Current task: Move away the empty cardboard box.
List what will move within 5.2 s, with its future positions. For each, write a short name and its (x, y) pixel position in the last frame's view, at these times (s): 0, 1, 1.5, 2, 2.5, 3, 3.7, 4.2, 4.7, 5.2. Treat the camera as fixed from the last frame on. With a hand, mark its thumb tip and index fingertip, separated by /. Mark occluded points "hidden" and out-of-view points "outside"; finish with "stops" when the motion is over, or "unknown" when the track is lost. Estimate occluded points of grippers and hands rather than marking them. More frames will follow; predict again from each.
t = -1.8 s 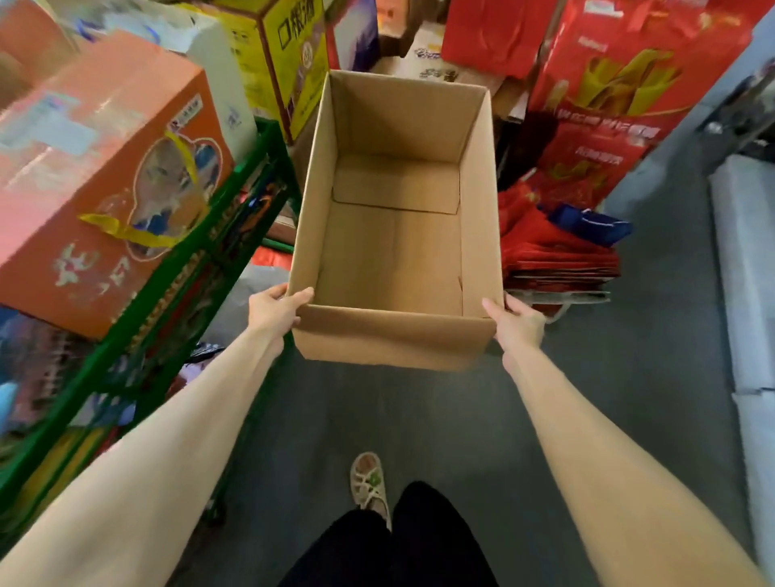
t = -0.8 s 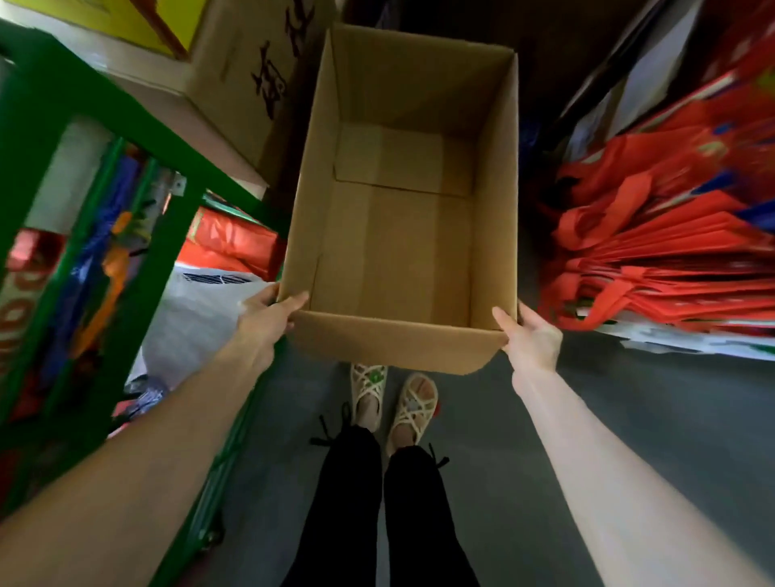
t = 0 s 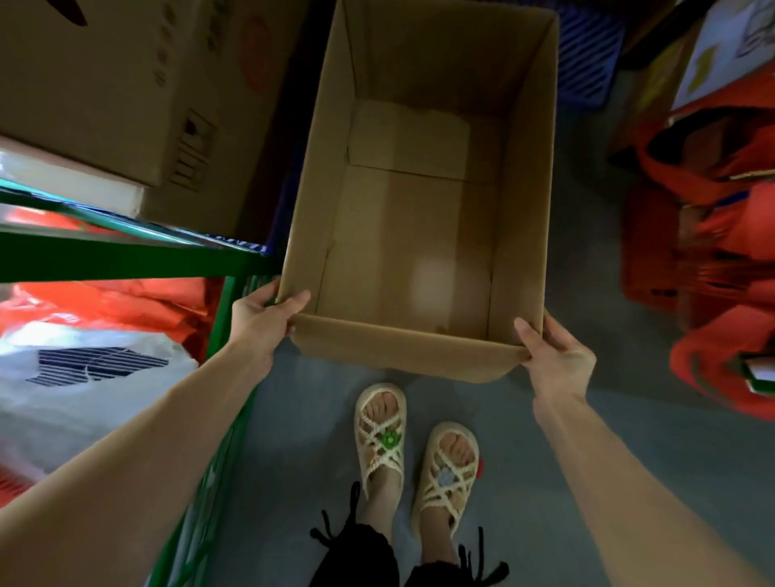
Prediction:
narrow open cardboard box: (418, 194) (408, 204) (407, 195) (416, 184) (448, 166) (448, 166) hidden hidden hidden hidden
left hand: (308, 288)/(296, 275) (304, 284)/(292, 261) (300, 278)/(282, 261) (329, 275)/(294, 258) (372, 249)/(324, 212) unknown
right hand: (515, 320)/(534, 310) (471, 317)/(491, 302) (459, 316)/(482, 299) (472, 310)/(502, 293) (551, 253)/(575, 229) unknown

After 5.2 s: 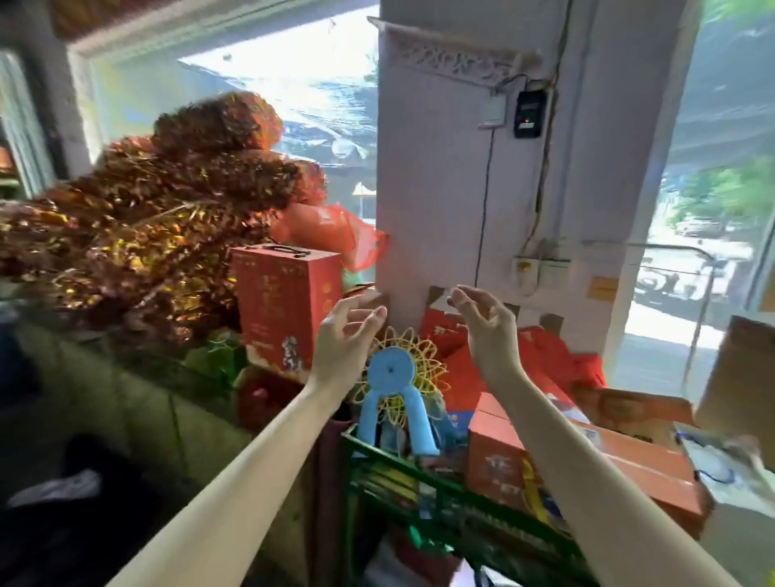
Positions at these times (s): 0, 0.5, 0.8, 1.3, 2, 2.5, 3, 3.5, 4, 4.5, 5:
left hand: (383, 306)/(376, 296) outside outside outside outside unknown
right hand: (456, 292)/(452, 289) (83, 306)/(88, 305) outside outside outside unknown

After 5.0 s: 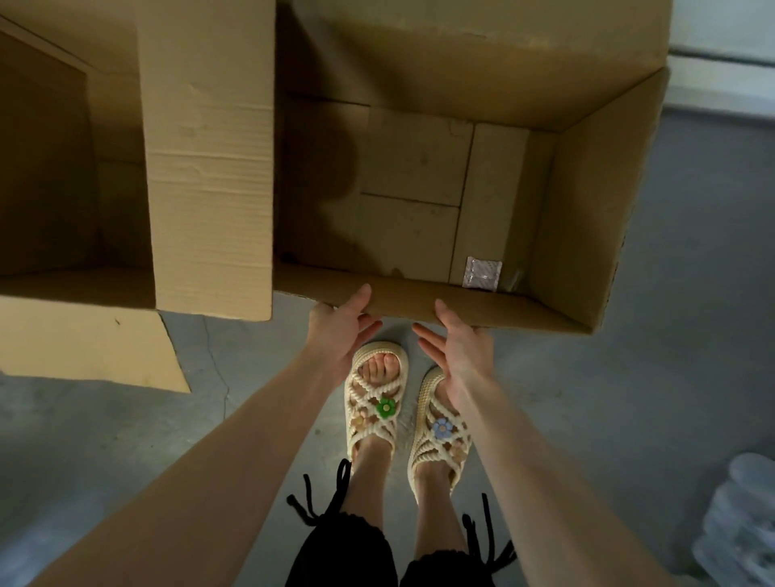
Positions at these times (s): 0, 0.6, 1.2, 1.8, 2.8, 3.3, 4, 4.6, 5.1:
wide cardboard box with small packet inside: (446, 169) (568, 217) (568, 225) (691, 243) hidden hidden hidden hidden hidden
left hand: (371, 289)/(365, 289) (487, 318)/(478, 318) (440, 299)/(420, 289) (472, 373)/(437, 340) unknown
right hand: (433, 303)/(444, 310) (543, 337)/(550, 340) (539, 336)/(553, 331) (644, 411)/(664, 395) unknown

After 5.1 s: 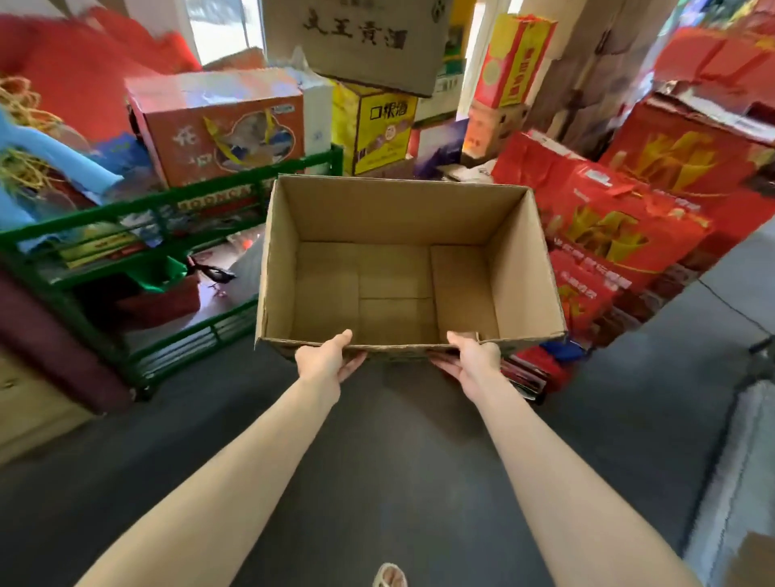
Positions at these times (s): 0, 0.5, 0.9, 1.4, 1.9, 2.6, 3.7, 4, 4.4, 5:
wide cardboard box with small packet inside: (406, 269) (347, 263) (314, 259) (304, 286) (304, 310) (303, 319) (308, 311) (308, 310) (308, 310) (307, 292)
left hand: (351, 334)/(333, 339) (322, 325)/(309, 338) (302, 318)/(295, 327) (301, 337)/(295, 347) (302, 354)/(300, 365) (300, 358)/(297, 371) (300, 352)/(280, 364) (301, 352)/(280, 365) (302, 352)/(281, 366) (299, 327)/(290, 336)
right hand: (443, 337)/(456, 337) (384, 307)/(390, 305) (352, 299)/(358, 300) (338, 315)/(345, 314) (336, 334)/(343, 336) (331, 341)/(336, 341) (333, 332)/(344, 332) (328, 335)/(346, 331) (330, 335)/(344, 329) (322, 308)/(329, 306)

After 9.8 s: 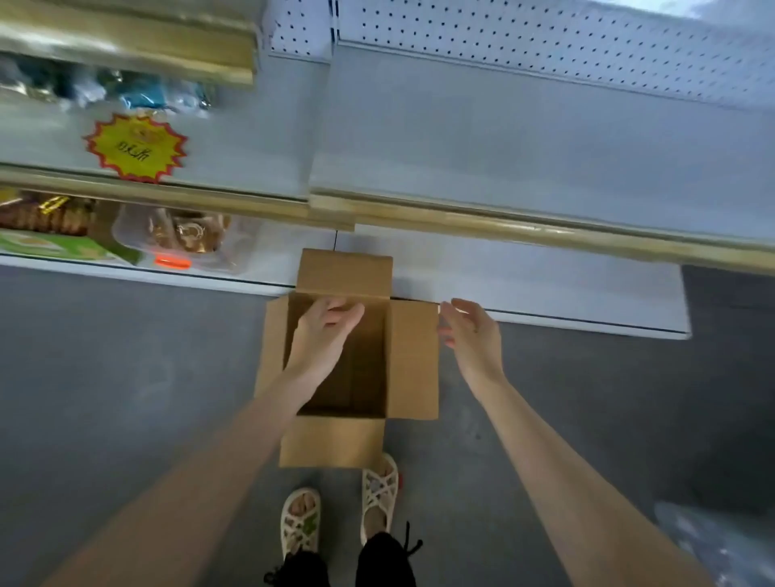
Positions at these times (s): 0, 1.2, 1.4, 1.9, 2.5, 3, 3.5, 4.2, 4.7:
cardboard box with four spread flaps: (345, 359) (341, 349) (342, 347) (337, 351) (333, 351) (332, 350) (329, 354) (333, 350) (337, 348)
left hand: (364, 303)/(348, 298) (360, 370)/(351, 369) (357, 372)/(348, 372) (316, 378)/(300, 381) (293, 386)/(268, 403) (281, 388)/(256, 413) (256, 392)/(252, 404) (288, 347)/(289, 349) (290, 343)/(296, 356)
right hand: (442, 302)/(444, 299) (404, 357)/(430, 354) (409, 358)/(430, 356) (369, 363)/(378, 355) (345, 363)/(376, 352) (343, 365)/(376, 353) (358, 366)/(372, 354) (371, 347)/(378, 344) (381, 344)/(387, 343)

